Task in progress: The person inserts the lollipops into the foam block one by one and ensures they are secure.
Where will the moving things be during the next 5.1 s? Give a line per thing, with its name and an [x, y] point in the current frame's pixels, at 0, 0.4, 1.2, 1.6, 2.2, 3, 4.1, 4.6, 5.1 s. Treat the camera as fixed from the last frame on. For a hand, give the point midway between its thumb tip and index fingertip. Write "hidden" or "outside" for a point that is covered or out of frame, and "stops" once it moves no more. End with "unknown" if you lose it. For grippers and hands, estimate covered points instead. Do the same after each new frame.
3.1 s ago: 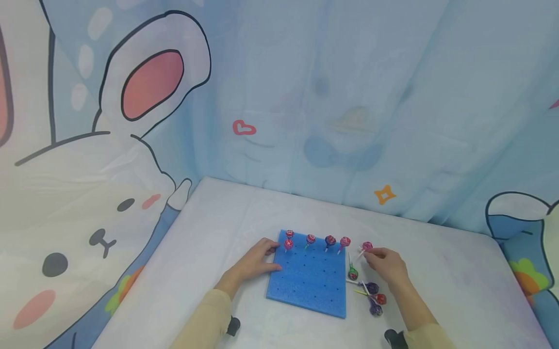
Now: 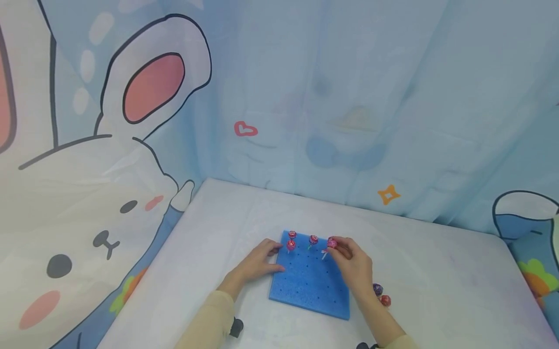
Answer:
pink lollipop: [332, 243] [324, 246] stops
right hand: [344, 241] [338, 243] [336, 246] [335, 246] [335, 247] [335, 246] [382, 248] [382, 257] [391, 270]

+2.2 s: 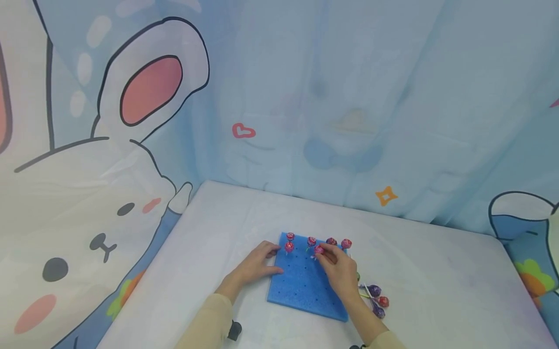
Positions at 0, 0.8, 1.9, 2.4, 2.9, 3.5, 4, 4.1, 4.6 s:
purple lollipop: [374, 291] [374, 291] [374, 291] [374, 291] [374, 291] [374, 290] [378, 284] [380, 281] [378, 268]
right hand: [333, 248] [333, 247] [379, 249] [380, 258] [389, 271] [388, 284] [389, 281] [391, 278] [386, 263]

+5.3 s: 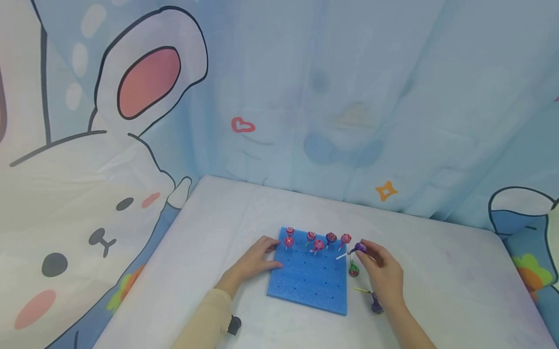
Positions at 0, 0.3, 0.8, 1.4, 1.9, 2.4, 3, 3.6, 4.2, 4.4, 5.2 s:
purple lollipop: [360, 248] [344, 246] [336, 246] [334, 247] [333, 246] [333, 247] stops
red lollipop with yellow stick: [382, 296] [382, 296] [382, 296] [382, 296] [382, 296] [382, 296] [382, 296] [382, 296] [382, 296] [381, 294] [382, 278]
right hand: [373, 243] [358, 242] [348, 244] [346, 245] [347, 245] [347, 246] [356, 245] [388, 262] [393, 282] [391, 288] [391, 273]

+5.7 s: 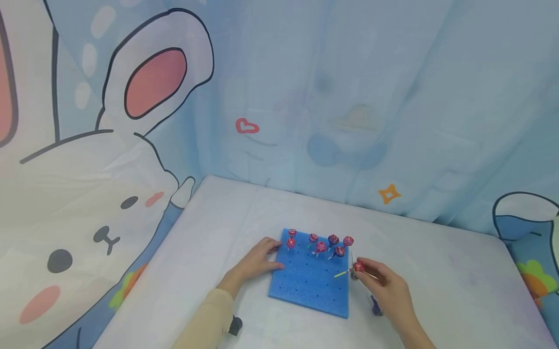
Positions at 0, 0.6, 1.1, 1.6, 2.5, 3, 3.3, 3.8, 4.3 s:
red lollipop with yellow stick: [358, 267] [307, 251] [297, 252] [293, 253] [299, 251] stops
purple lollipop: [377, 310] [377, 310] [377, 310] [377, 310] [377, 310] [379, 309] [380, 309] [386, 304] [372, 284]
right hand: [370, 261] [321, 249] [311, 249] [307, 250] [332, 266] [373, 281] [387, 298] [392, 299] [380, 279]

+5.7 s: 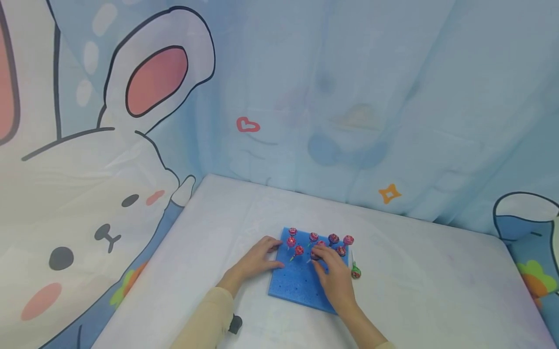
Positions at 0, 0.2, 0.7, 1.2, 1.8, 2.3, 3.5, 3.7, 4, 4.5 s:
right hand: [327, 254] [325, 254] [323, 252] [325, 252] [332, 253] [355, 256] [377, 265] [374, 266] [371, 266] [369, 267]

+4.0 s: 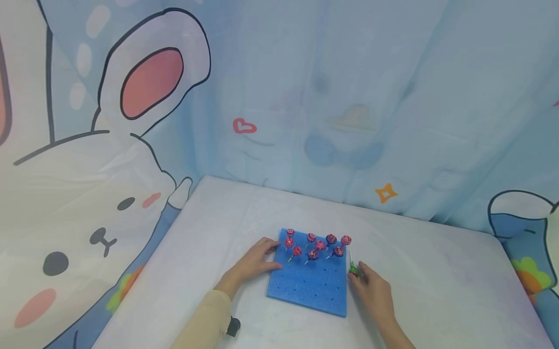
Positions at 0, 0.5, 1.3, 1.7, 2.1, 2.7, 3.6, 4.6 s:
green and red lollipop: [355, 271] [354, 270] [356, 268] [360, 267] [363, 265] [367, 261] [354, 257] [334, 261]
right hand: [368, 265] [367, 267] [369, 267] [374, 265] [377, 261] [380, 258] [367, 254] [347, 260]

